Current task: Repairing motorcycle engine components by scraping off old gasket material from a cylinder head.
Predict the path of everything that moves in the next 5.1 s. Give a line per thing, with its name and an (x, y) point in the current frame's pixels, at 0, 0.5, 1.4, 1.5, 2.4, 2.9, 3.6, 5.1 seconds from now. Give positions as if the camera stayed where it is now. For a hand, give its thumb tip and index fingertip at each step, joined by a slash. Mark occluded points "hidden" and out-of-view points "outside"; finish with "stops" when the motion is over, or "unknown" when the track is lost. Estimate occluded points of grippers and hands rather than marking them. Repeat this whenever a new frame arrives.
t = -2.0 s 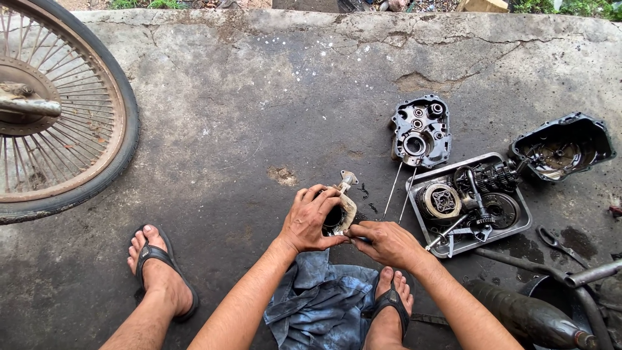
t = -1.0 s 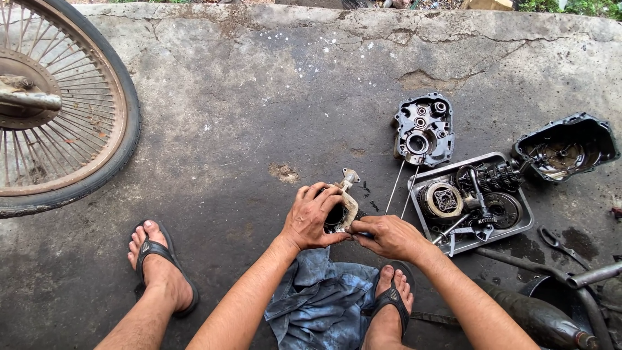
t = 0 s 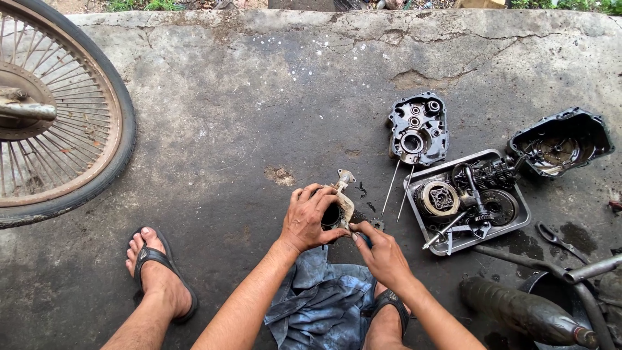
metal engine cylinder block: (336, 212) (336, 214) (334, 215) (334, 215) (337, 216) (337, 218) (338, 218) (342, 223)
blue and black utility knife: (363, 236) (380, 270) (356, 224) (356, 227) (397, 229) (406, 201) (354, 198) (374, 283)
left hand: (347, 233)/(336, 198) (344, 220)/(336, 188) (328, 190)/(327, 178) (324, 188)/(314, 175) (326, 196)/(323, 190) (325, 199)/(325, 191) (329, 198)/(328, 191) (345, 202)/(341, 182)
right hand: (354, 239)/(353, 228) (379, 235)/(366, 234) (356, 227)/(360, 227) (354, 230)/(357, 229) (358, 231)/(367, 222) (368, 205)/(376, 194) (354, 200)/(361, 194) (365, 243)/(356, 252)

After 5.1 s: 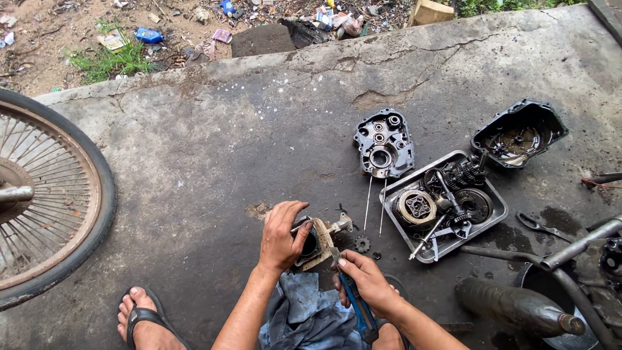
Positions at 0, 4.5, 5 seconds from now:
metal engine cylinder block: (312, 243) (333, 310) (333, 310)
blue and black utility knife: (355, 297) outside outside
left hand: (312, 222)/(305, 204) outside/(467, 349) outside

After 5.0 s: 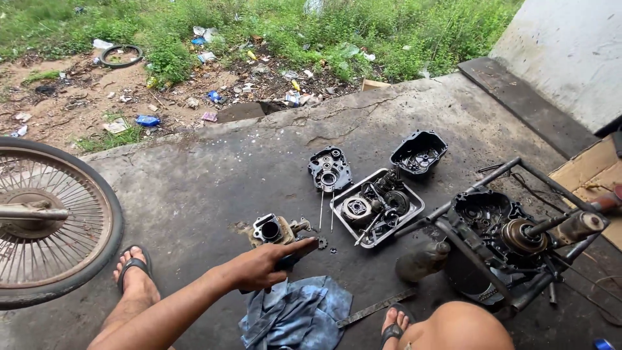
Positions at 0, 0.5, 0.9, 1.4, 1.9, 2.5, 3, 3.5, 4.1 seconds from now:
blue and black utility knife: (286, 262) (253, 274) (243, 285) (243, 291) (245, 292) (253, 302) (255, 301) (254, 299) (250, 296)
green-handled pliers: hidden hidden (326, 254) (306, 282) (304, 285) (304, 300) (299, 295) (296, 294) (303, 291)
left hand: (281, 276)/(315, 236) (258, 283)/(272, 244) (258, 275)/(260, 284) (253, 285)/(254, 298) (255, 288)/(254, 299) (258, 298)/(248, 316) (259, 299)/(252, 312) (258, 298)/(249, 309) (256, 304)/(251, 306)

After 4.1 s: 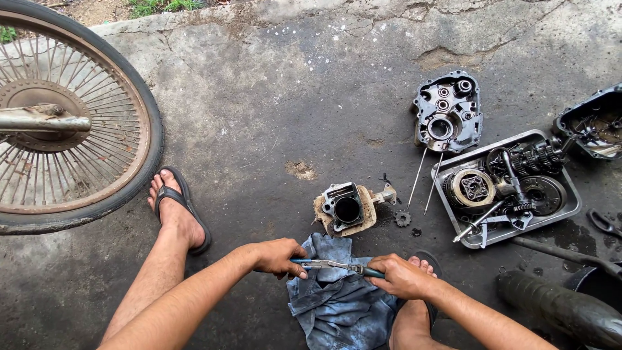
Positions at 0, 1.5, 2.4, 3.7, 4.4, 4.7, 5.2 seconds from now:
blue and black utility knife: (299, 262) (310, 263) (309, 264) (307, 272) (314, 261) (316, 255) (322, 252)
green-handled pliers: (363, 270) (386, 272) (384, 272) (371, 268) (370, 262) (367, 255) (367, 253)
left hand: (305, 278)/(299, 272) (317, 271)/(301, 275) (319, 270)/(303, 275) (313, 275)/(306, 283) (316, 264)/(308, 272) (319, 256)/(314, 261) (324, 255)/(319, 260)
right hand: (368, 282)/(371, 277) (391, 284)/(396, 280) (388, 285)/(393, 281) (380, 278)/(381, 273) (378, 273)/(381, 267) (374, 265)/(379, 260) (375, 263)/(379, 258)

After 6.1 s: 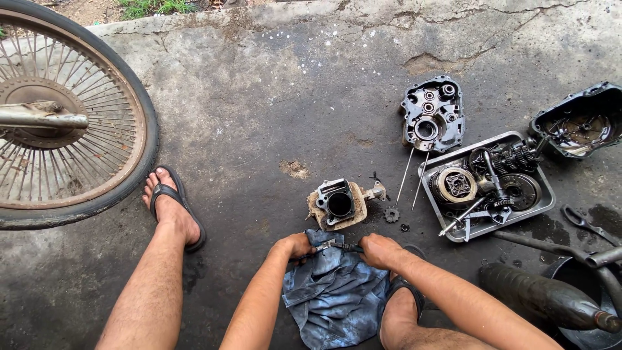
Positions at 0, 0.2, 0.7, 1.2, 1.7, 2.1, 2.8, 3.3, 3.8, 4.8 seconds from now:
metal engine cylinder block: (337, 204) (337, 204) (337, 204) (337, 204) (337, 204) (337, 204) (337, 204) (337, 204) (337, 204) (354, 201)
blue and black utility knife: (314, 249) (314, 249) (313, 248) (312, 248) (312, 236) (309, 241) (309, 241) (314, 237) (342, 264) (453, 262)
green-handled pliers: (353, 248) (351, 248) (347, 248) (355, 252) (379, 269) (373, 267) (355, 269) (348, 282) stops
left hand: (316, 249)/(314, 251) (315, 249)/(312, 252) (314, 249)/(307, 254) (314, 250)/(312, 249) (312, 244)/(308, 233) (342, 258)/(341, 256) (284, 114)/(277, 104) (307, 256)/(297, 241) (343, 287)/(327, 275) (348, 163)/(344, 164)
right hand: (362, 256)/(366, 251) (361, 256)/(366, 251) (360, 253)/(362, 250) (362, 263)/(367, 258) (386, 279)/(388, 274) (377, 277)/(378, 270) (362, 281)/(373, 275) (358, 279)/(361, 273) (351, 272)/(342, 267) (443, 238)/(445, 246)

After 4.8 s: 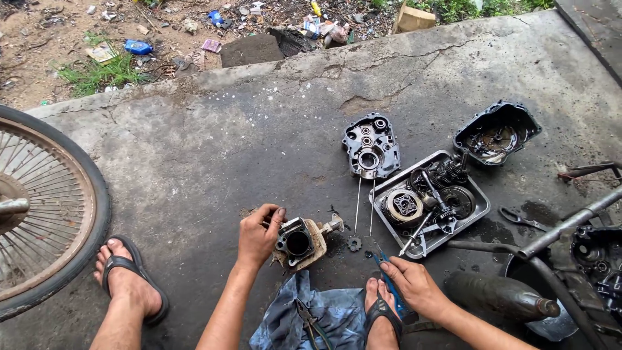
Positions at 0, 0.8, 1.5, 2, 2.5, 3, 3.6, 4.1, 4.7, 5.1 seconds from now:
metal engine cylinder block: (298, 244) (305, 249) (305, 247) (306, 246) (307, 243) (311, 243) stops
blue and black utility knife: (393, 286) (346, 280) (319, 268) stops
left hand: (283, 210)/(281, 211) (294, 280)/(308, 229) (313, 277)/(300, 227) (313, 274)/(303, 228) (313, 271)/(304, 232) stops
right hand: (383, 265)/(388, 272) (339, 287)/(335, 265) (329, 282)/(314, 262) (324, 280)/(309, 262) (328, 281)/(310, 261) stops

